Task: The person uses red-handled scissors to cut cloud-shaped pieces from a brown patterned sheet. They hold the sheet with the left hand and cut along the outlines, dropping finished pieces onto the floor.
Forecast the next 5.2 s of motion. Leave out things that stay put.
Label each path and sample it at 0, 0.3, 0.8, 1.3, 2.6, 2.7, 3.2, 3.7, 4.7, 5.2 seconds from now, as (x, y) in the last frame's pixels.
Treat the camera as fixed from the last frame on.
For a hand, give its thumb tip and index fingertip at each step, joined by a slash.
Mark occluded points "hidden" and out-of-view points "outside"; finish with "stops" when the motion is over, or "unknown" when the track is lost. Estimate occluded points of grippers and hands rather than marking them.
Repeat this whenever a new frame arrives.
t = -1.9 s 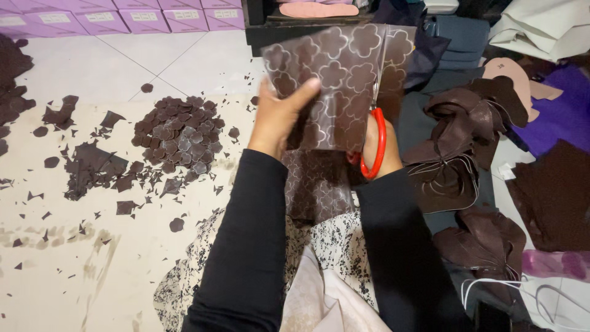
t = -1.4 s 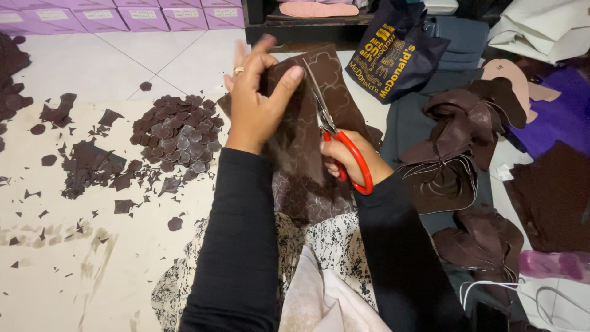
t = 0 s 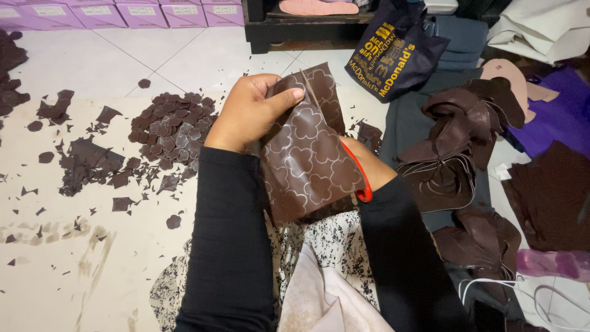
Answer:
red-handled scissors: (348, 155) (382, 163) (361, 168) (354, 169) (342, 132) (342, 133) (339, 136) (359, 116) (370, 160) (238, 185)
brown sheet with cloud outlines: (306, 149) (334, 135) (320, 136) (318, 135) (315, 154) (314, 156) (309, 165) (314, 151) (263, 110) (154, 87)
left hand: (299, 93)/(301, 98) (328, 67)/(327, 75) (311, 78)/(313, 83) (309, 78)/(310, 81) (305, 85)/(302, 101) (306, 87)/(303, 104) (309, 103)/(308, 114) (304, 88)/(291, 71) (263, 138)/(270, 127) (180, 115)/(177, 96)
right hand: (323, 151)/(306, 144) (348, 138)/(331, 132) (330, 134)/(318, 127) (321, 132)/(310, 126) (332, 133)/(326, 143) (337, 135)/(335, 147) (333, 147)/(335, 158) (326, 124)/(327, 127) (321, 163)/(320, 163) (214, 201)/(225, 202)

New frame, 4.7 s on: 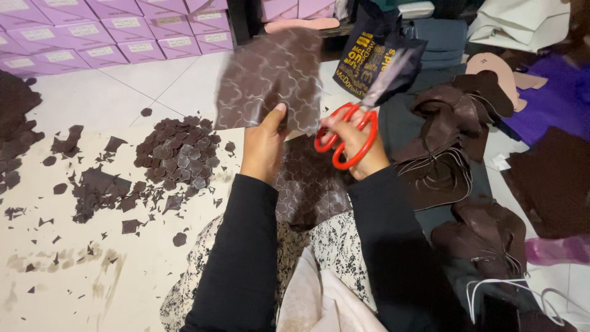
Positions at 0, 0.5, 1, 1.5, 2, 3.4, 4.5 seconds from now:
red-handled scissors: (360, 113) (253, 146) (254, 134) (252, 133) (255, 132) (261, 133) (267, 132)
brown sheet with cloud outlines: (270, 81) (184, 69) (196, 77) (198, 77) (200, 77) (211, 82) (210, 79)
left hand: (271, 103)/(276, 97) (205, 89)/(201, 78) (218, 93)/(215, 82) (217, 92)/(218, 82) (216, 91)/(214, 81) (229, 97)/(230, 89) (233, 99)/(231, 91)
right hand: (320, 119)/(320, 120) (234, 160)/(243, 164) (238, 142)/(249, 151) (241, 132)/(251, 154) (243, 131)/(256, 155) (249, 130)/(261, 153) (254, 130)/(268, 153)

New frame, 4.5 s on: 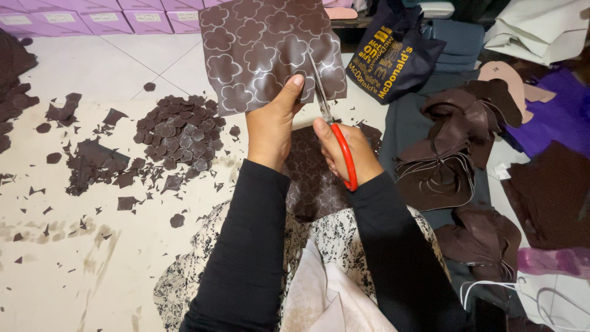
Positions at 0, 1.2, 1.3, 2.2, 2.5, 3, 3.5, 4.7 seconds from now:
red-handled scissors: (333, 124) (345, 121) (354, 121) (369, 97) (364, 94) (375, 89) (368, 88) (366, 93)
brown sheet with cloud outlines: (272, 53) (297, 58) (297, 59) (340, 16) (333, 18) (339, 7) (335, 8) (329, 5)
left hand: (298, 81)/(292, 72) (288, 82)/(288, 81) (226, 91)/(258, 63) (356, 42)/(352, 40) (345, 47)/(340, 45) (356, 39)/(350, 32) (351, 39)/(346, 36) (342, 30)/(337, 26)
right hand: (320, 121)/(328, 148) (336, 120)/(341, 146) (344, 121)/(352, 148) (360, 95)/(364, 123) (353, 90)/(353, 119) (363, 81)/(360, 112) (357, 82)/(359, 115) (355, 87)/(358, 117)

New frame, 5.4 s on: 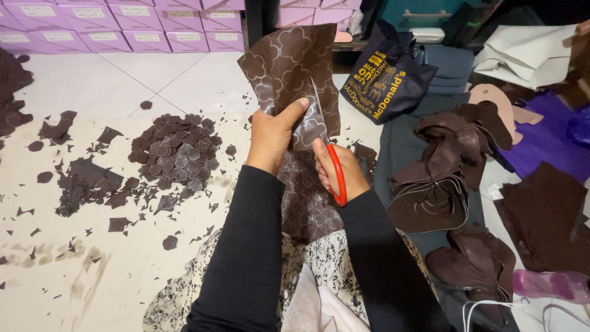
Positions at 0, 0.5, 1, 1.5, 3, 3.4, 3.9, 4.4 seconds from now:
red-handled scissors: (329, 146) (326, 146) (331, 147) (331, 151) stops
brown sheet with cloud outlines: (293, 81) (288, 82) (299, 88) (293, 90) (303, 102) stops
left hand: (304, 102)/(304, 98) (300, 104)/(300, 101) (306, 111)/(307, 106) (299, 109)/(299, 99) (307, 119)/(310, 116) (307, 118)/(311, 117) (305, 116)/(308, 115) (303, 113)/(306, 110)
right hand: (317, 142)/(323, 166) (314, 143)/(322, 167) (322, 144)/(326, 167) (320, 149)/(329, 170) (327, 162)/(325, 170) (324, 160)/(327, 179) (323, 163)/(327, 180) (323, 161)/(326, 173)

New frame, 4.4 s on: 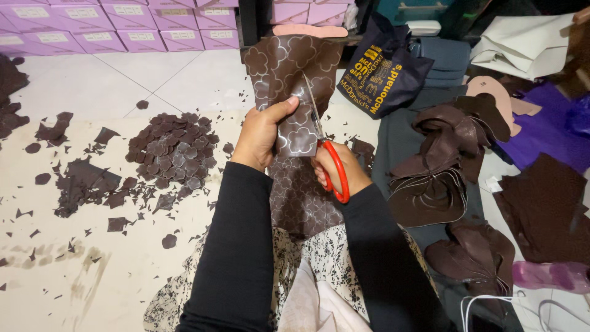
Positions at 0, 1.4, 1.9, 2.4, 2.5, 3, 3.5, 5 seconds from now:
brown sheet with cloud outlines: (291, 88) (295, 90) (298, 86) (293, 99) (290, 98) (293, 100) (290, 98) (284, 89)
left hand: (293, 102)/(297, 99) (309, 104)/(302, 91) (298, 98)/(293, 90) (298, 105)/(297, 98) (296, 104)/(295, 88) (304, 109)/(297, 85) (300, 107)/(299, 101) (298, 95)/(294, 88)
right hand: (316, 153)/(319, 164) (324, 150)/(324, 161) (325, 147)/(326, 154) (329, 153)/(320, 157) (321, 151)/(319, 161) (316, 148)/(311, 161) (315, 150)/(311, 159) (305, 152)/(302, 159)

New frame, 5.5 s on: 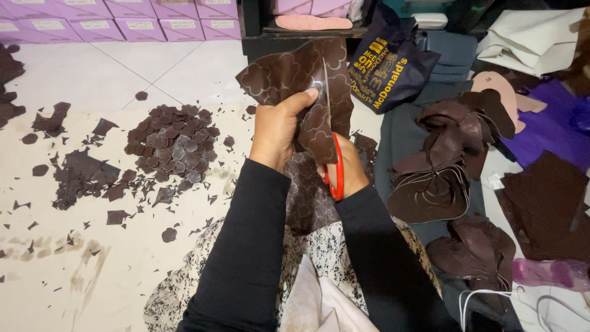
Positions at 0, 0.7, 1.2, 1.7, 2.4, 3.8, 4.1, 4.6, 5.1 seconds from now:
red-handled scissors: (333, 136) (331, 134) (334, 135) (333, 135) (336, 134) (340, 146) (339, 144) (326, 140) (325, 138)
brown sheet with cloud outlines: (299, 89) (295, 88) (301, 93) (300, 99) (307, 99) (302, 124) (300, 129) stops
left hand: (312, 93)/(306, 74) (300, 83)/(297, 76) (314, 92)/(304, 67) (311, 98)/(307, 91) (319, 98)/(313, 77) (293, 90)/(293, 97) (298, 96)/(300, 90) (293, 89)/(296, 97) (296, 85)/(304, 93)
right hand: (321, 136)/(312, 145) (319, 141)/(311, 148) (323, 137)/(313, 144) (324, 131)/(313, 145) (327, 130)/(314, 138) (328, 142)/(334, 161) (323, 150)/(329, 161) (325, 136)/(312, 162) (319, 142)/(319, 158)

